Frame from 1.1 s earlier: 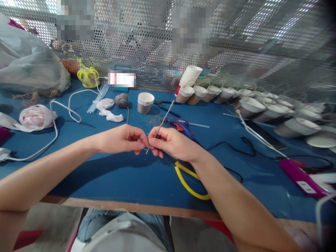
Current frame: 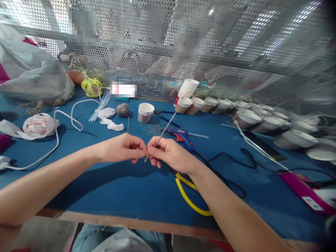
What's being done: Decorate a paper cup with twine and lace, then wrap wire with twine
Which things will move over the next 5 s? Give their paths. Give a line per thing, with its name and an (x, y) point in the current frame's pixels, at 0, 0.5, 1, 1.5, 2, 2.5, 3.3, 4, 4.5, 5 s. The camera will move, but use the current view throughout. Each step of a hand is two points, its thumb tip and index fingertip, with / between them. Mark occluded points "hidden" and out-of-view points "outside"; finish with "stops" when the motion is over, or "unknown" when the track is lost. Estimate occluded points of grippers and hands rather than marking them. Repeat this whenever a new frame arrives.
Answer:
thin twine-wrapped wire: (160, 137) (160, 137) (157, 135) (157, 136) (159, 135) (156, 134) (159, 135) (161, 134) (166, 131) (179, 136)
left hand: (147, 155)/(145, 159) (143, 157)/(142, 160) (147, 156)/(138, 159) (146, 156)/(139, 160) (139, 155)/(137, 159) (144, 155)/(136, 159) (143, 156)/(135, 157) (139, 151)/(139, 155) (141, 150)/(137, 154) (151, 142)/(146, 148)
right hand: (146, 147)/(150, 151) (142, 149)/(151, 151) (140, 149)/(148, 153) (141, 151)/(146, 152) (143, 149)/(148, 152) (141, 148)/(147, 153) (138, 148)/(148, 154) (143, 145)/(147, 149) (144, 143)/(149, 149) (155, 134)/(156, 139)

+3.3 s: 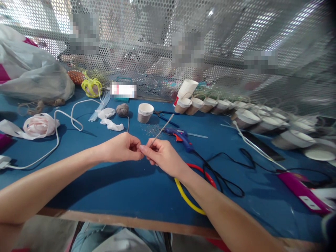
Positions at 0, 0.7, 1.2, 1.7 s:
thin twine-wrapped wire: (158, 135) (160, 134) (165, 131) (178, 136)
left hand: (143, 155)/(134, 157) (138, 151)/(138, 154) (141, 149)/(137, 153) (151, 141)/(145, 147)
right hand: (138, 148)/(147, 153) (142, 145)/(147, 148) (144, 143)/(148, 149) (155, 134)/(156, 139)

